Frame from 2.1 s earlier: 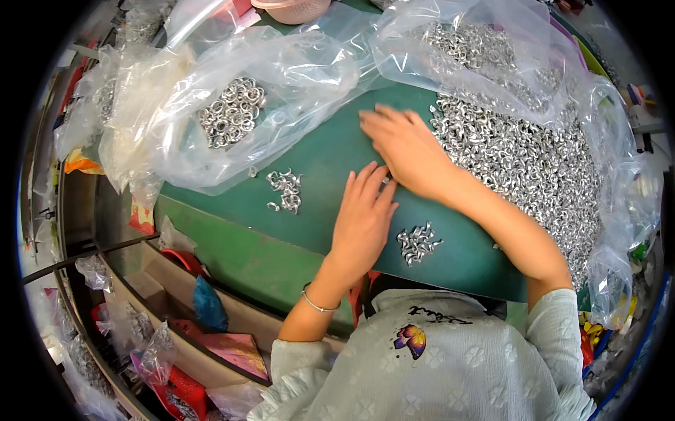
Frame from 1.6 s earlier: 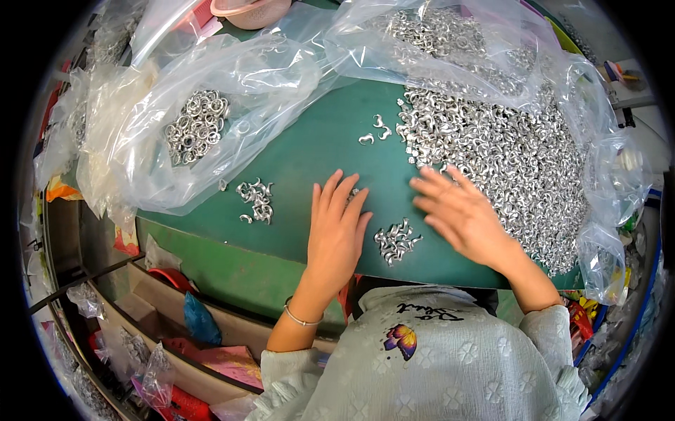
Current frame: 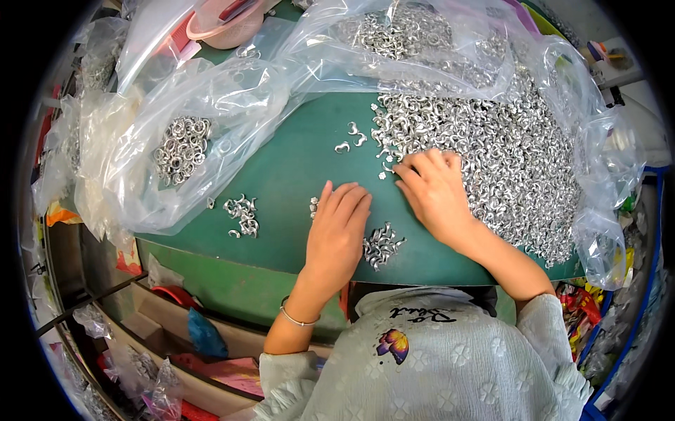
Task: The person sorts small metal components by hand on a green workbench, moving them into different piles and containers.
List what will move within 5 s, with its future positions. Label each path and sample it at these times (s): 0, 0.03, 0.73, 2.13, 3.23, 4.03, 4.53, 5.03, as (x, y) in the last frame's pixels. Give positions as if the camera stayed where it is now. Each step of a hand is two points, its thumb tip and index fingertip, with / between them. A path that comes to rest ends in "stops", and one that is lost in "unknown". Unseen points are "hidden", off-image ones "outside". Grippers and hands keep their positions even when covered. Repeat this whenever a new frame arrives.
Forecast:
small silver flower-shaped piece: hidden hidden hidden hidden (425, 203) (425, 203) (425, 203) (404, 204)
left hand: (360, 219)/(370, 199) (363, 218)/(372, 198) (359, 215)/(364, 193) (349, 215)/(351, 196) (342, 214)/(346, 199) (340, 215)/(342, 198) (345, 215)/(344, 195) (341, 221)/(344, 195)
right hand: (405, 183)/(400, 170) (402, 184)/(399, 173) (400, 191)/(396, 182) (390, 165)/(386, 130) (440, 155)/(432, 130) (443, 155)/(430, 138) (486, 158)/(486, 143) (404, 223)/(395, 211)

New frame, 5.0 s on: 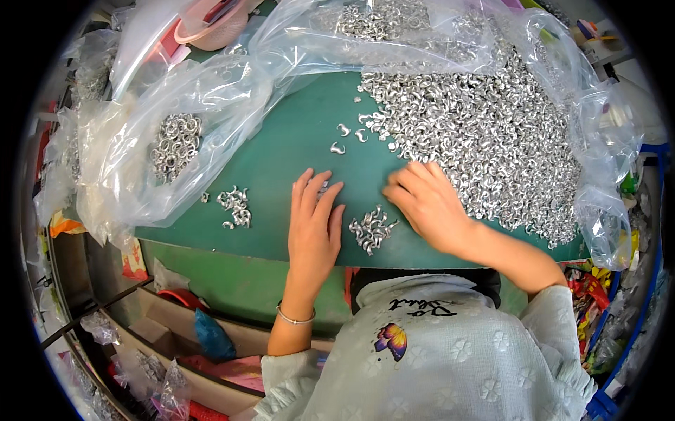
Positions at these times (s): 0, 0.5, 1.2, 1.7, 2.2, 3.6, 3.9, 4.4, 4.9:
small silver flower-shaped piece: (397, 186) (376, 187) hidden hidden hidden hidden hidden hidden hidden
left hand: (335, 207)/(336, 180) (318, 223)/(302, 191) (326, 223)/(312, 192) (336, 207)/(333, 189) (342, 202)/(341, 187) (350, 206)/(344, 187) (341, 203)/(343, 188) (347, 204)/(343, 190) (348, 205)/(342, 191)
right hand: (399, 206)/(390, 194) (381, 194)/(372, 182) (391, 166)/(384, 154) (380, 177)/(379, 170) (385, 159)/(382, 155) (370, 164)/(369, 159) (379, 140)/(378, 136) (380, 134)/(380, 128) (381, 134)/(383, 129)

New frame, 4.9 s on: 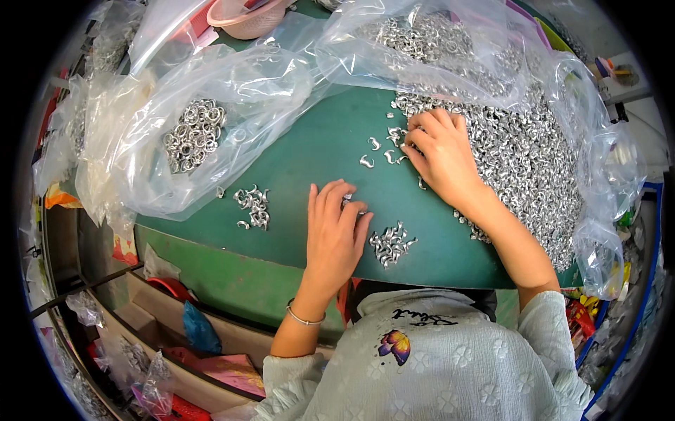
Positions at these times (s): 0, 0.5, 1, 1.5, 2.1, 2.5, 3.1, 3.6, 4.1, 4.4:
small curved silver piece: hidden hidden hidden hidden hidden hidden (395, 179) (403, 194) stops
right hand: (405, 151)/(409, 147) (402, 139)/(400, 132) (381, 208)/(382, 198) (429, 172)/(429, 158) (399, 139)/(394, 125) (400, 158)/(390, 129) (412, 177)/(405, 158) (414, 191)/(416, 179) (417, 166)/(414, 157) (421, 173)/(420, 166)

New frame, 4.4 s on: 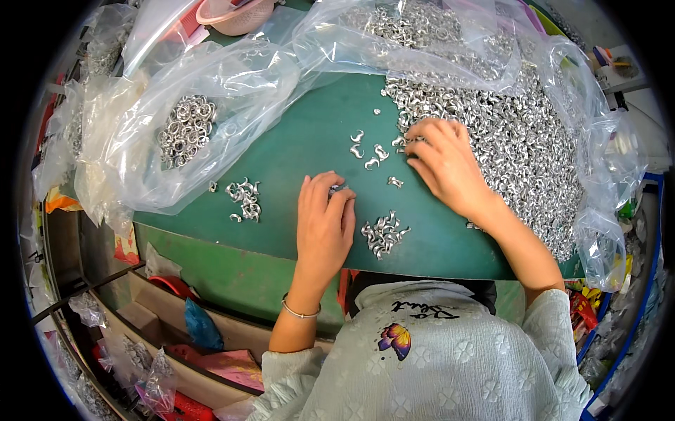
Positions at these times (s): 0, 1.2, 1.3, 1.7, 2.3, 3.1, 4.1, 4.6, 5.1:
left hand: (348, 202)/(348, 193) (347, 200)/(348, 194) (347, 200)/(348, 194) (336, 210)/(340, 200) (401, 254)/(407, 223) (423, 226)/(433, 202) (463, 219)/(477, 194) (438, 216)/(453, 190) (437, 219)/(448, 211)
right hand: (414, 162)/(412, 155) (411, 175)/(413, 167) (412, 187)/(410, 177) (403, 221)/(389, 202) (459, 197)/(465, 163) (469, 145)/(481, 132) (500, 188)/(511, 179) (493, 206)/(502, 187) (465, 239)/(466, 216)

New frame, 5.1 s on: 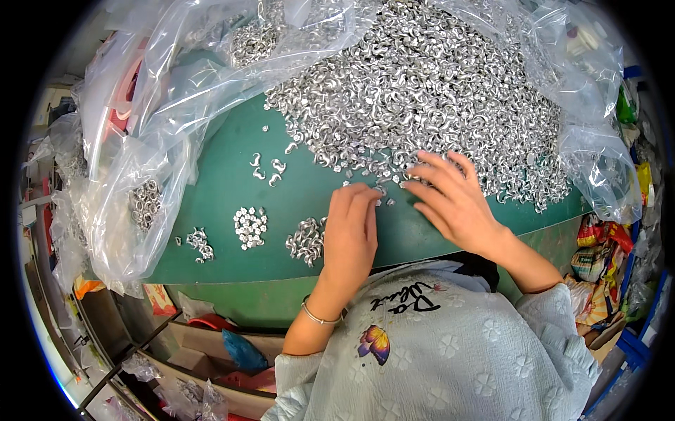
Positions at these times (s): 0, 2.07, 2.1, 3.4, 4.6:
left hand: (370, 204)/(376, 192) (324, 234)/(321, 217) (326, 235)/(323, 218) (325, 239)/(323, 227) (224, 242)/(218, 236)
right hand: (416, 213)/(405, 189) (369, 221)/(367, 211) (372, 216)/(369, 205) (376, 202)/(371, 195) (348, 220)/(342, 210)

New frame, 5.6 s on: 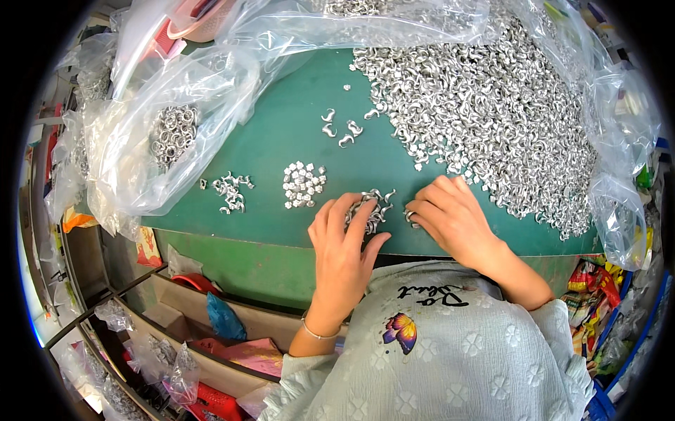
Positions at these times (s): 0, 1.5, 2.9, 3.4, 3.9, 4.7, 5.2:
small curved silver piece: hidden hidden (365, 172) (345, 171) (350, 171) (272, 155) (230, 178)
left hand: (380, 233)/(375, 204) (406, 199)/(416, 174) (358, 176)/(360, 161) (343, 175)/(343, 163) (345, 180)/(351, 161) (271, 158)/(268, 152) (229, 185)/(225, 176)
right hand: (415, 220)/(412, 206) (445, 186)/(443, 164) (409, 191)/(410, 181) (410, 181)/(399, 168) (387, 188)/(383, 179) (355, 155)/(356, 151) (269, 150)/(269, 147)

